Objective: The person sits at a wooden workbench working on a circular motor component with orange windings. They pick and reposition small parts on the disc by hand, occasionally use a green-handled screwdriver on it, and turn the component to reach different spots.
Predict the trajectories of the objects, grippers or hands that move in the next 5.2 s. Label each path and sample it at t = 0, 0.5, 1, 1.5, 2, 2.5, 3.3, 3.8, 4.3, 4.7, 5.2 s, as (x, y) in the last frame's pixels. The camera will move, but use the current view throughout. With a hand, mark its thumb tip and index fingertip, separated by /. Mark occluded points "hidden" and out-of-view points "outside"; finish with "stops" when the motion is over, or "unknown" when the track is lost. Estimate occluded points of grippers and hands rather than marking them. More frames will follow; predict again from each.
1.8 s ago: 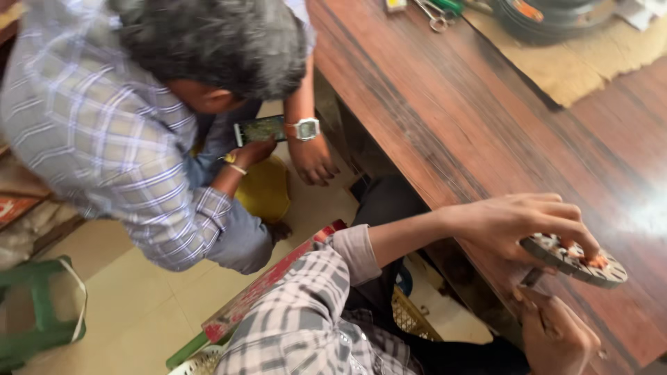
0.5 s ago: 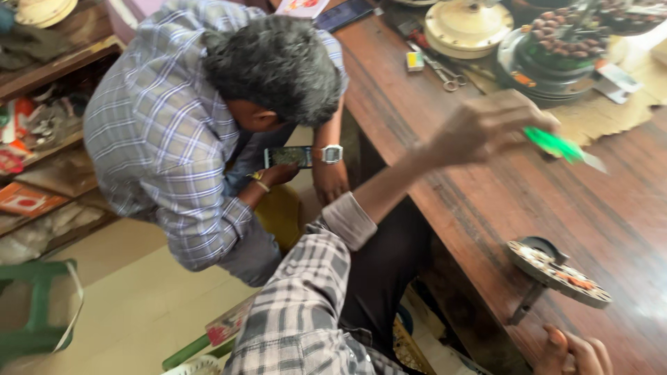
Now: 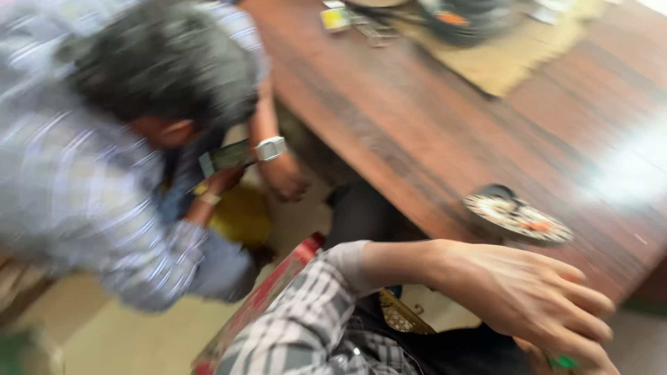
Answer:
slotted metal motor stator with shaft and copper windings: (518, 218) (513, 223) (512, 228) (514, 230) (517, 231) (520, 232) (525, 234) stops
green-handled screwdriver: (565, 363) outside outside (638, 311) (607, 288) (588, 274) (599, 261) (610, 253) (604, 272) (572, 269) (593, 261)
left hand: (539, 340)/(578, 348) (491, 261)/(523, 227) (459, 240)/(494, 206) (466, 242)/(500, 211) (476, 246)/(512, 214) (478, 245)/(514, 213) (482, 246)/(517, 213) (486, 247)/(520, 212) (487, 249)/(521, 213) (485, 246)/(518, 211) (478, 241)/(513, 211)
right hand: (548, 296)/(557, 297) outside (663, 335)/(654, 315) (618, 315)/(638, 315) (599, 295)/(630, 296) (563, 263)/(587, 269) (593, 263)/(602, 261) (612, 257)/(613, 256) (590, 275)/(612, 278) (566, 263)/(593, 278) (580, 263)/(599, 263)

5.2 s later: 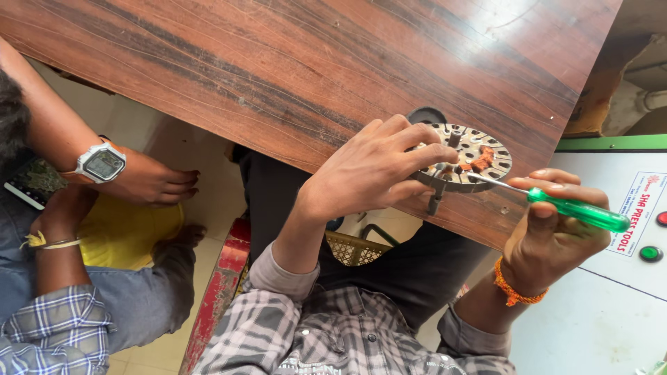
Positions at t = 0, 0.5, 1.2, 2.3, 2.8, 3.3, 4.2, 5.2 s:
green-handled screwdriver: (549, 201) (546, 189) (549, 178) (592, 221) (457, 115) stops
left hand: (423, 191)/(454, 153) (424, 189)/(455, 153) (424, 187)/(456, 148) (439, 195)/(483, 153) (417, 197)/(461, 160) (412, 190)/(459, 159) (433, 195)/(474, 155) (432, 198)/(461, 165)
right hand: (537, 206)/(544, 190) (538, 193)/(545, 177) (547, 182)/(545, 166) (589, 227)/(585, 210) (486, 177)/(487, 168) (421, 190)/(439, 176) (460, 188)/(453, 178) (468, 196)/(458, 199)

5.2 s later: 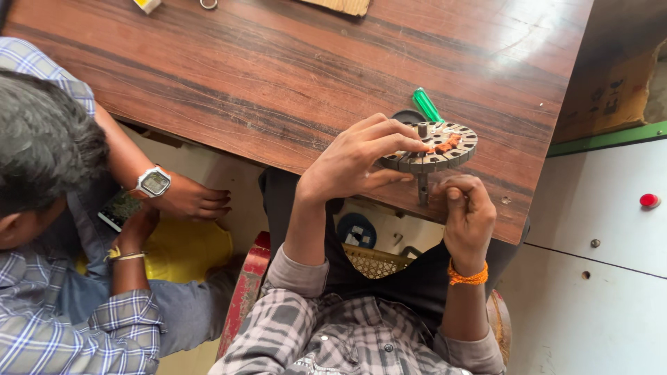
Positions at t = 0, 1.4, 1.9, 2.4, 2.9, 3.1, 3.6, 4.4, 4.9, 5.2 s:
left hand: (408, 183)/(424, 148) (429, 159)/(444, 133) (432, 159)/(440, 138) (424, 159)/(422, 134) (422, 158)/(435, 133) (432, 158)/(430, 124) (434, 123)/(447, 124) (417, 182)/(434, 141) (422, 171)/(418, 144) (424, 169)/(425, 145)
right hand: (451, 183)/(445, 188) (459, 197)/(447, 191) (464, 176)/(468, 172) (466, 123)/(477, 128) (445, 82)/(451, 81) (447, 75)/(451, 75) (451, 91)/(458, 89) (441, 198)/(439, 194) (444, 198)/(441, 194) (470, 181)/(481, 183)

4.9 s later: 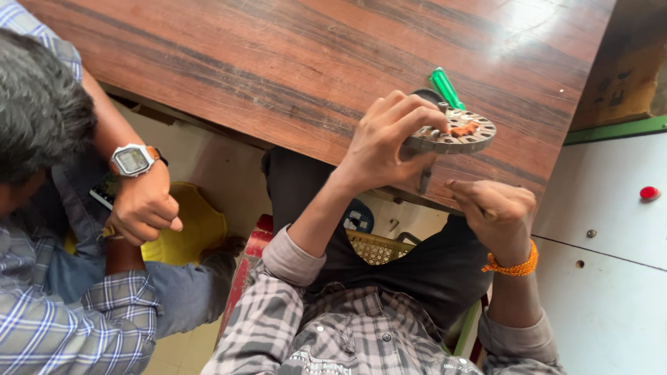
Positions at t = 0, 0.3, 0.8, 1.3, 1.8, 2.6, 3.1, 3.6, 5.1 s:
left hand: (437, 156)/(437, 128) (439, 154)/(445, 129) (439, 150)/(445, 124) (450, 124)/(451, 90) (446, 130)/(453, 123) (437, 163)/(459, 135) (441, 149)/(466, 121) (438, 159)/(453, 125) (435, 135)/(438, 134)
right hand: (457, 186)/(455, 182) (487, 168)/(498, 171) (488, 111)/(498, 113) (468, 93)/(480, 90) (462, 143)/(471, 137) (445, 189)/(447, 190) (485, 178)/(482, 176) (476, 144)/(482, 148) (432, 166)/(442, 163)

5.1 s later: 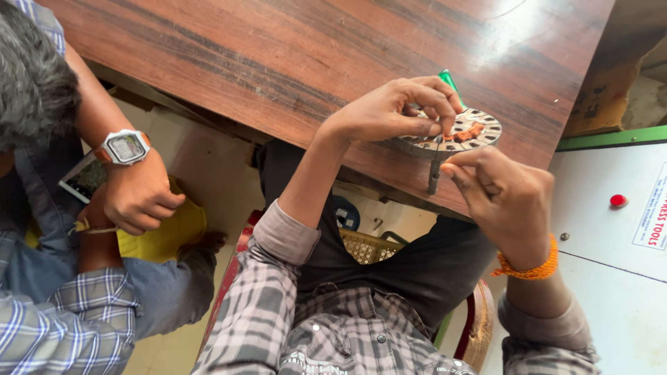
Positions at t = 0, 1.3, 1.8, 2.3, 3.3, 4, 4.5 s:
left hand: (445, 134)/(448, 132) (444, 152)/(468, 128) (444, 148)/(454, 128) (466, 106)/(464, 86) (462, 167)/(471, 138) (438, 154)/(458, 128) (445, 164)/(450, 130)
right hand: (444, 164)/(455, 161) (500, 172)/(507, 173) (497, 126)/(503, 129) (468, 86)/(484, 85) (448, 176)/(449, 174) (479, 163)/(484, 160) (481, 151)/(489, 150)

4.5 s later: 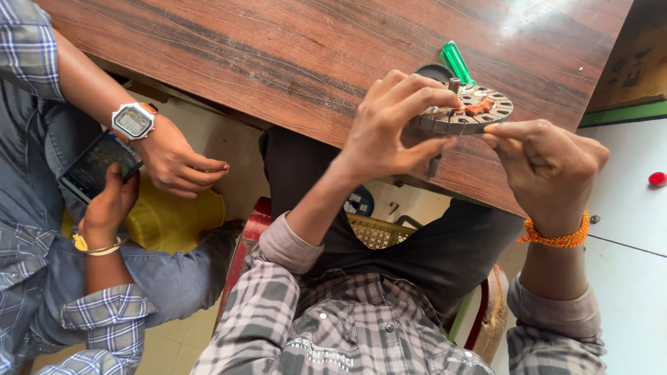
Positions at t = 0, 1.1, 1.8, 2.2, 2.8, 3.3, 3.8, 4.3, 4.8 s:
left hand: (450, 142)/(454, 105) (446, 130)/(449, 101) (442, 119)/(447, 90) (456, 80)/(454, 52) (455, 94)/(461, 90) (450, 115)/(456, 113) (450, 119)/(464, 90) (455, 126)/(467, 99) (450, 124)/(460, 97)
right hand: (488, 126)/(497, 125) (479, 82)/(487, 79) (490, 33)/(494, 32) (457, 38)/(475, 39) (466, 108)/(477, 101) (451, 139)/(460, 141) (468, 155)/(464, 154) (484, 127)/(494, 127) (483, 121)/(488, 115)

